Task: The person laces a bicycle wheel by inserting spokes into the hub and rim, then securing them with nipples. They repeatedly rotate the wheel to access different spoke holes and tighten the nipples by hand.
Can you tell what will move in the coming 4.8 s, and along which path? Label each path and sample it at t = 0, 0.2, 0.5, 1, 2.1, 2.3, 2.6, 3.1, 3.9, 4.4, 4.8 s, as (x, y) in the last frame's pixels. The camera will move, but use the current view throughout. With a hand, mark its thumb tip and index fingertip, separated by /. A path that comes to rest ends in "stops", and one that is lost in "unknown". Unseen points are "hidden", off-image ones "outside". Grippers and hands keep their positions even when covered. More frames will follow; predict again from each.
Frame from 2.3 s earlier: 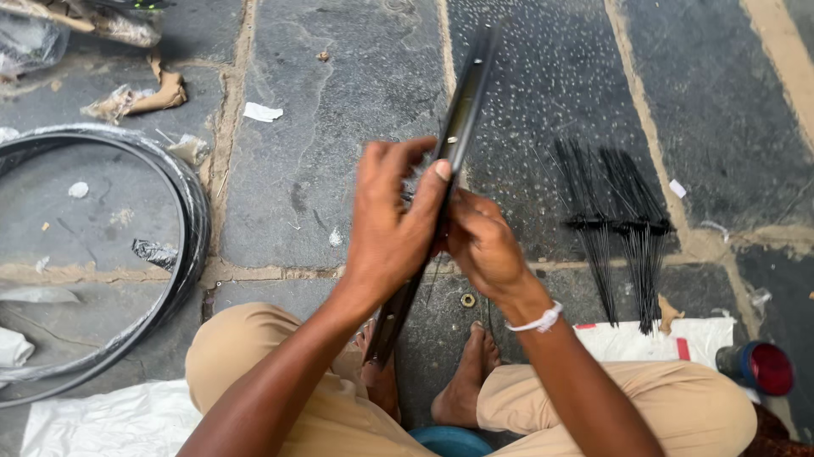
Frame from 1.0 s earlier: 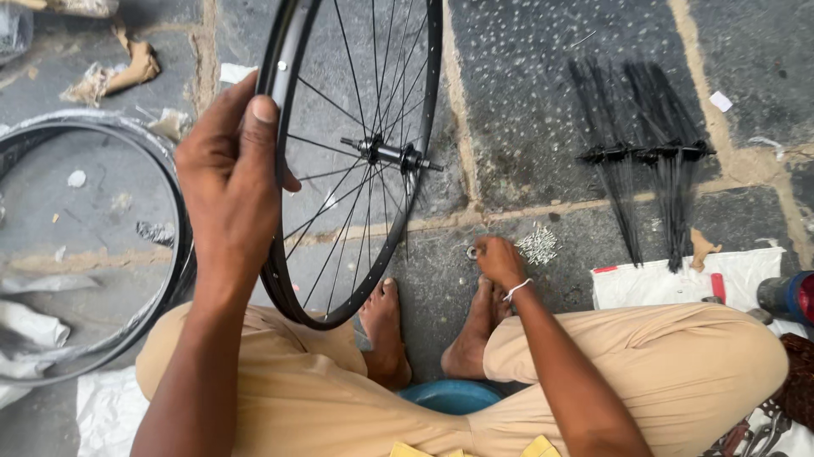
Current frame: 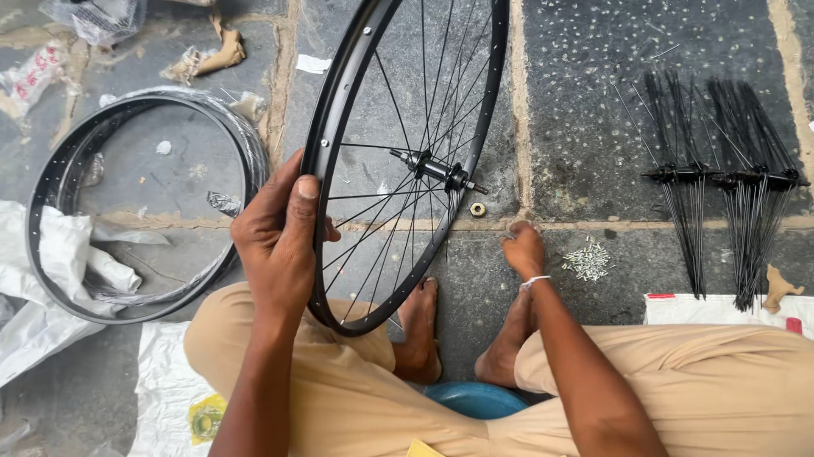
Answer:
black spoked bicycle wheel: (426, 165) (441, 163) (410, 155) (371, 190) (420, 179) (423, 178) (432, 178) (432, 179) (435, 182) (428, 172) (387, 173)
small round metal spoke wrench: (478, 209) (482, 213) (487, 171) outside (365, 212) (373, 211) (338, 220) (322, 220) (326, 213) (355, 202) hidden
left hand: (309, 183)/(309, 149) (318, 186)/(320, 153) (302, 185)/(300, 153) (330, 188)/(330, 143) (289, 209)/(289, 176) (290, 210)/(289, 177) (286, 209)/(287, 178) (290, 207)/(282, 174) (300, 198)/(303, 219) (329, 180)/(345, 191) (377, 178)/(384, 180)
right hand: (505, 233)/(512, 225) (485, 230)/(490, 215) (485, 222)/(493, 218) (553, 10)/(536, 20) (361, 224)/(363, 212) (356, 219)/(358, 207) (343, 236)/(348, 208) (327, 246)/(332, 206) (328, 231)/(324, 193) (343, 212)/(362, 192) (376, 197)/(409, 187)

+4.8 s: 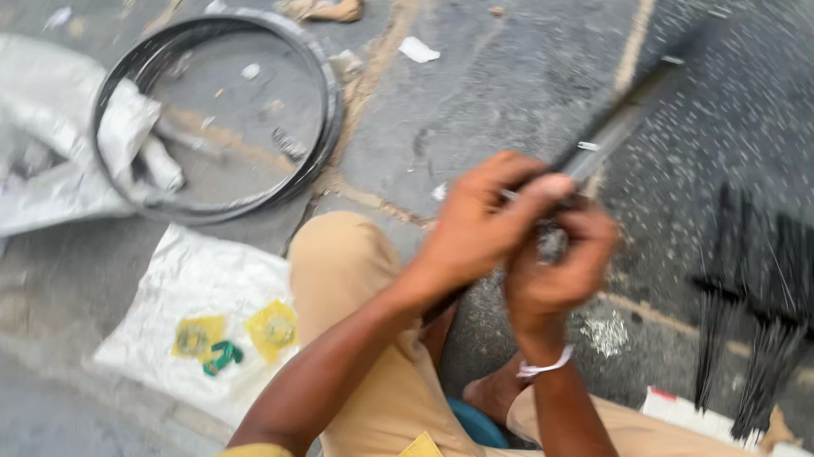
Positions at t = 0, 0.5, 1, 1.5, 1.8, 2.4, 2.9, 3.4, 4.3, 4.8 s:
black spoked bicycle wheel: (566, 184) (535, 221) (603, 175) (592, 206) (610, 190) (655, 215) (595, 177) (632, 192) (614, 206) (608, 205)
silver spoke nipple: hidden hidden hidden hidden hidden hidden hidden hidden (671, 222) (646, 228)
left hand: (568, 186)/(551, 189) (678, 227)/(649, 214) (647, 212)/(623, 203) (628, 207)/(602, 188) (595, 234)/(565, 193) (663, 270)/(681, 205) (593, 209)/(611, 159) (657, 263)/(668, 198) (685, 280)/(661, 226) (691, 281)/(651, 234)
right hand: (543, 202)/(580, 203) (583, 228)/(603, 218) (624, 207)/(644, 206) (614, 204)/(623, 189) (644, 233)/(646, 239) (583, 333)/(598, 324) (615, 319)/(627, 323) (604, 211)/(618, 202) (679, 231)/(673, 199) (661, 235)/(672, 184)

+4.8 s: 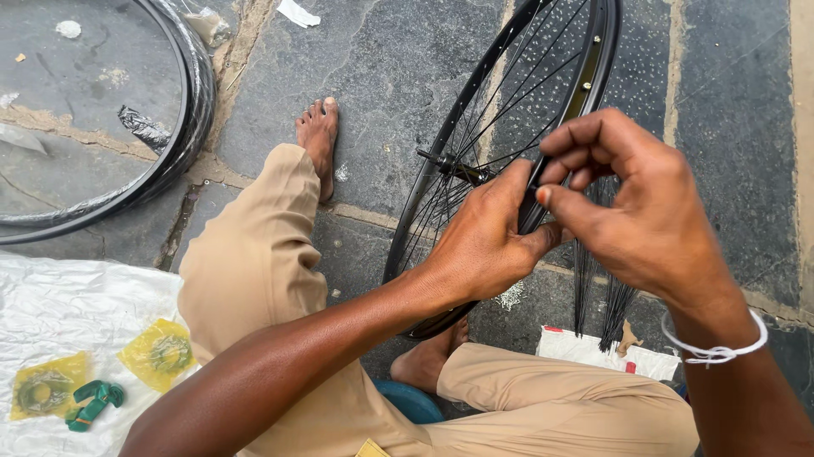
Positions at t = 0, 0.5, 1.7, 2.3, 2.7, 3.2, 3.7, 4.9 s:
black spoked bicycle wheel: (502, 171) (467, 168) (469, 205) (511, 206) (516, 206) (501, 209) (482, 179) (514, 157)
small round metal spoke wrench: (433, 295) (433, 295) (433, 295) (433, 295) (433, 295) (433, 295) (433, 295) (457, 179)
left hand: (569, 229)/(536, 194) (460, 189)/(460, 140) (453, 207)/(467, 176) (508, 211)/(520, 161) (521, 209)/(519, 163) (508, 190)/(494, 175) (478, 159)/(478, 162) (451, 154)/(443, 128)
right hand: (547, 193)/(553, 149) (468, 210)/(455, 168) (510, 143)/(523, 116) (550, 116)/(535, 102) (561, 112)/(543, 99) (546, 108)/(531, 97) (547, 161)/(551, 152) (447, 197)/(469, 176)

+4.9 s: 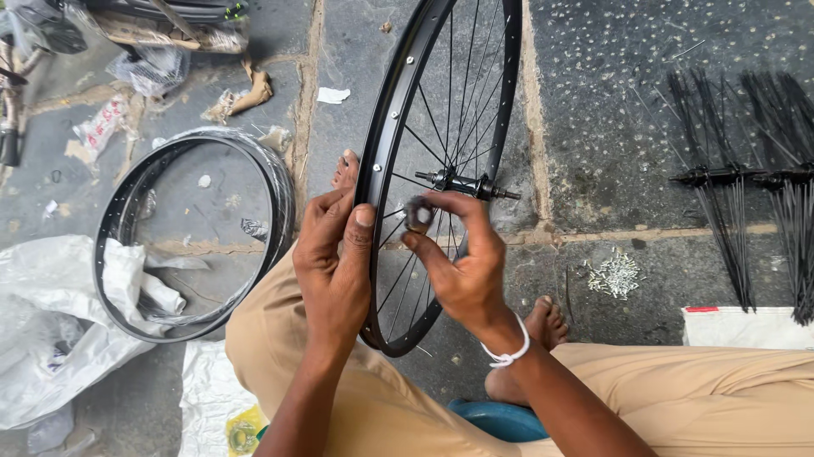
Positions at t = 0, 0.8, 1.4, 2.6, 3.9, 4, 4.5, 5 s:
black spoked bicycle wheel: (448, 182) (459, 183) (449, 190) (419, 186) (459, 166) (448, 156) (438, 173) (430, 174)
small round metal spoke wrench: (418, 215) (385, 223) (384, 221) (465, 304) stops
left hand: (367, 212)/(363, 185) (357, 213)/(370, 220) (353, 206)/(365, 215) (346, 152)/(359, 202) (473, 216)/(442, 162) (465, 207)/(439, 154) (468, 213)/(442, 169) (477, 212)/(456, 176)
right hand: (411, 237)/(429, 208) (381, 238)/(397, 218) (373, 236)/(393, 216) (508, 283)/(515, 282) (478, 188)/(482, 202) (471, 198)/(478, 197) (532, 192)/(537, 180) (569, 276)/(572, 267)

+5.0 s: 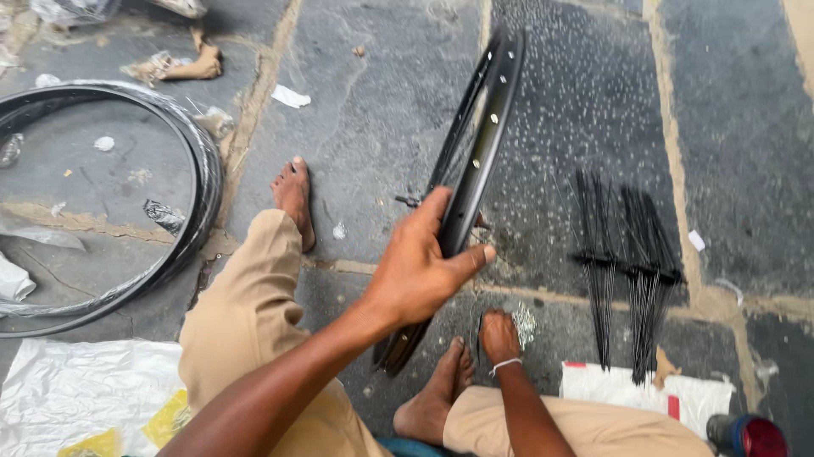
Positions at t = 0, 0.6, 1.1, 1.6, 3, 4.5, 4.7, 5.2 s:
silver spoke nipple: hidden (577, 192) (488, 216) hidden hidden hidden hidden hidden
left hand: (489, 248)/(471, 214) (510, 255)/(488, 226) (515, 258)/(484, 226) (471, 203)/(461, 183) (444, 197)/(466, 185) (480, 262)/(458, 214) (489, 248)/(458, 211) (490, 241)/(457, 214)
right hand: (488, 320)/(491, 313) (585, 205)/(578, 193) (489, 220)/(483, 174) (484, 216)/(461, 204) (524, 168)/(512, 149) (450, 232)/(461, 210) (499, 250)/(504, 235) (417, 360)/(414, 350)

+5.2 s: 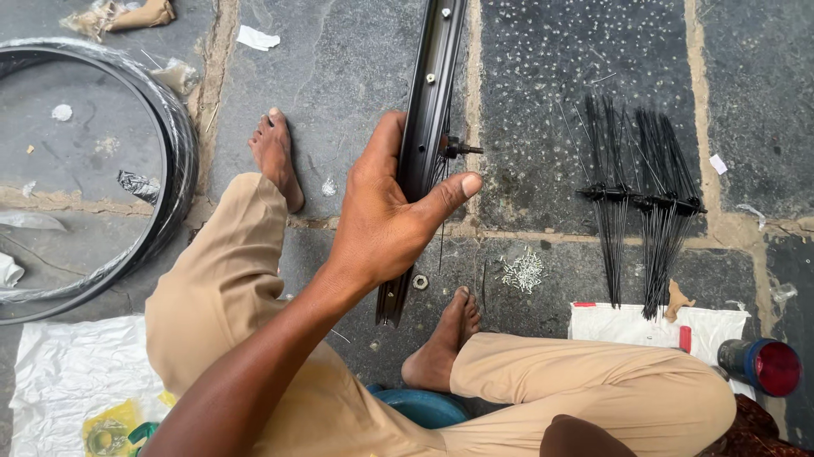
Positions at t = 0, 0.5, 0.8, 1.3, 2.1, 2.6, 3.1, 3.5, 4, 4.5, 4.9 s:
black spoked bicycle wheel: (426, 146) (425, 147) (424, 132) (423, 131) (425, 129) (414, 130) (416, 134) (422, 131) (419, 130) (420, 133) (421, 142)
left hand: (478, 178)/(439, 149) (476, 184)/(440, 154) (474, 177)/(435, 147) (471, 182)/(433, 157) (507, 199)/(471, 160) (494, 191)/(466, 162) (420, 143)/(415, 92) (418, 148)/(414, 95) (412, 147)/(408, 94) (403, 145)/(374, 177) (397, 133)/(369, 189)
right hand: (399, 318)/(396, 307) (413, 287)/(410, 284) (485, 199)/(476, 208) (497, 263)/(500, 253) (490, 154)/(489, 109) (475, 154)/(482, 101) (447, 168)/(423, 128) (439, 168)/(418, 134) (435, 167)/(415, 130) (475, 164)/(480, 151) (437, 210)/(439, 203)

